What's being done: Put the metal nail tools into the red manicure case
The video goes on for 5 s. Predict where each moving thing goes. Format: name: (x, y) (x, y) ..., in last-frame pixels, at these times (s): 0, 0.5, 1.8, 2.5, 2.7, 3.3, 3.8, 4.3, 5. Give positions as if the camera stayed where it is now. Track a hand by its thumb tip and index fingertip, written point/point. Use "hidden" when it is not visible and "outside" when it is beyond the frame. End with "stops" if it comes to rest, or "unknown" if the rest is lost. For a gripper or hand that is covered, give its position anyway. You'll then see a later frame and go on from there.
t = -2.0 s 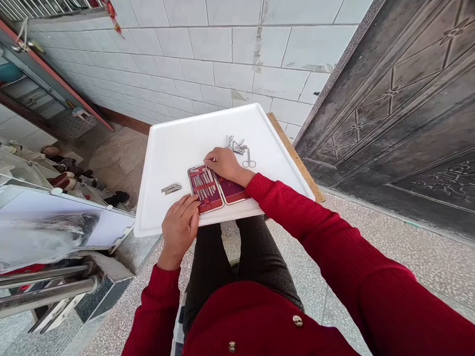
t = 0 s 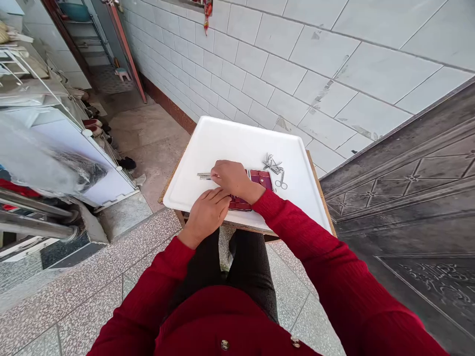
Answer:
large silver nail clipper: (211, 178) hidden hidden hidden (235, 206) hidden hidden hidden hidden
small silver nail clipper: (204, 174) (204, 174) (204, 174) (204, 174) (204, 174) (204, 174) (204, 174) (205, 172) (244, 196)
right hand: (215, 173)/(216, 179) (213, 178)/(210, 177) (251, 204)/(248, 206) (241, 203)/(237, 206) (239, 205)/(236, 209) (232, 193)/(231, 198) (209, 171)/(211, 174) (213, 175)/(211, 173) (254, 198)/(250, 201)

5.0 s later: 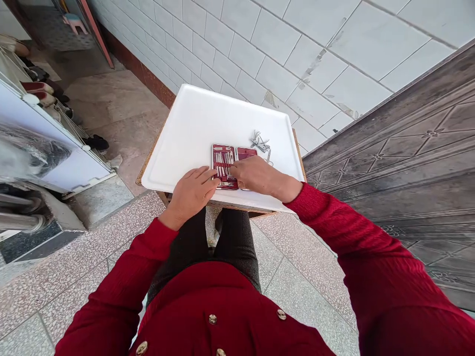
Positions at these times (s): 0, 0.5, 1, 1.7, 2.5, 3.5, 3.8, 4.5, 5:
small silver nail clipper: (229, 176) (227, 177) (222, 180) (219, 177) (223, 177) stops
flat silver manicure tool: hidden hidden hidden hidden hidden (263, 135) (262, 139) (250, 138) (253, 148)
left hand: (214, 185)/(221, 183) (215, 186)/(220, 184) (215, 184)/(220, 176) (212, 181)/(218, 176) (240, 142)/(239, 145) (241, 145)/(240, 149) (241, 142)/(242, 144) (254, 130)/(247, 139) (253, 136)/(249, 143)
right hand: (240, 178)/(236, 181) (236, 180)/(233, 181) (225, 179)/(223, 184) (222, 178)/(219, 180) (263, 142)/(257, 138) (263, 138)/(254, 138) (258, 141)/(253, 140) (247, 150)/(244, 149) (250, 145)/(248, 149)

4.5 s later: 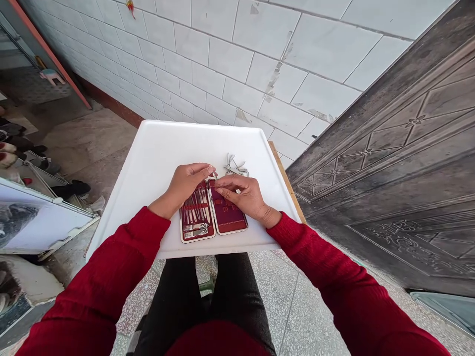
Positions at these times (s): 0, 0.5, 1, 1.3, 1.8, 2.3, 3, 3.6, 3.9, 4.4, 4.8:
flat silver manicure tool: (215, 177) (220, 188) (231, 190) (232, 190) (234, 191) (234, 192) (234, 197) stops
left hand: (218, 167)/(216, 174) (220, 172)/(220, 177) (214, 180)/(216, 182) (209, 177)/(212, 180) stops
right hand: (217, 189)/(215, 186) (216, 186)/(220, 186) (223, 187)/(227, 182) (224, 188)/(223, 176) (227, 184)/(229, 177) (229, 183)/(231, 182) (231, 188)/(231, 190) (240, 174)/(240, 178) (245, 170)/(244, 173) (238, 163)/(236, 168) (241, 163)/(242, 161)

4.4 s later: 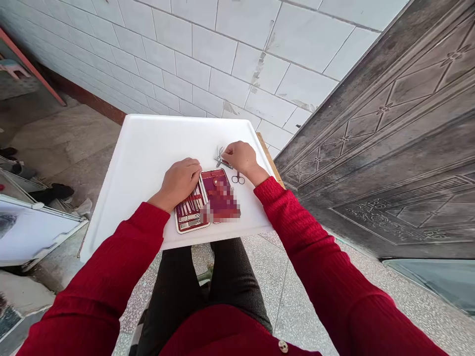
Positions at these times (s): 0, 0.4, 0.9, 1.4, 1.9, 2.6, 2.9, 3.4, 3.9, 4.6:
thin metal pick: hidden (228, 154) (232, 157) (227, 179) (227, 181) (227, 190) (229, 188) hidden hidden hidden
right hand: (227, 156)/(226, 160) (230, 156)/(231, 153) (224, 156)/(231, 158) (219, 174)/(221, 169) (220, 175)/(221, 172) (224, 180)/(223, 186) (227, 173)/(226, 178) (236, 163)/(234, 166) (220, 152)/(225, 159) (226, 155)/(229, 156)

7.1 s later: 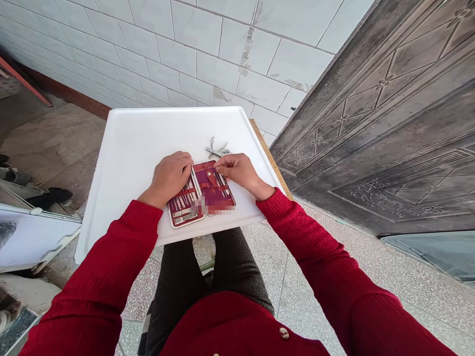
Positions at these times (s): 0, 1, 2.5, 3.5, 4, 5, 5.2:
flat metal nail file: (222, 147) (222, 147) (227, 144) (231, 148) (227, 145) hidden hidden
left hand: (188, 164)/(195, 169) (187, 164)/(191, 171) (185, 166)/(191, 172) (184, 165)/(190, 172) (184, 165)/(190, 172) (194, 168)/(199, 172) (204, 174)/(212, 173)
right hand: (215, 169)/(215, 170) (226, 169)/(222, 174) (235, 149)/(235, 154) (238, 152)/(235, 153) (226, 144)/(229, 150) (220, 144)/(221, 145) (220, 139)/(220, 142)

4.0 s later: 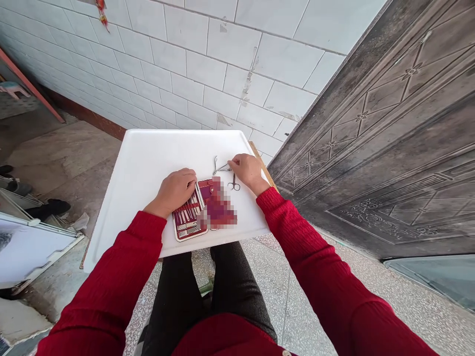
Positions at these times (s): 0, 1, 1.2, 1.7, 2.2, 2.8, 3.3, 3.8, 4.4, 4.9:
flat metal nail file: (231, 163) hidden hidden hidden hidden (243, 169) (243, 169) (235, 169) (226, 168) (226, 169)
metal cuticle nipper: (219, 167) (219, 167) (220, 164) (211, 171) (210, 179) (212, 187) (210, 192) stops
left hand: (193, 180)/(197, 186) (201, 183)/(206, 186) (211, 189)/(217, 188) (214, 186)/(213, 191) (214, 185)/(212, 188) (216, 184)/(216, 192) (206, 177)/(205, 179) (206, 183)/(206, 185) (203, 182)/(204, 185) (202, 183)/(203, 185)
right hand: (230, 162)/(232, 167) (225, 162)/(225, 163) (225, 157)/(225, 161) (218, 164)/(217, 162) (218, 169)/(214, 169) (214, 176)/(213, 176) (216, 175)/(215, 179) (225, 168)/(223, 171) (233, 167)/(228, 168) (233, 168)/(231, 171)

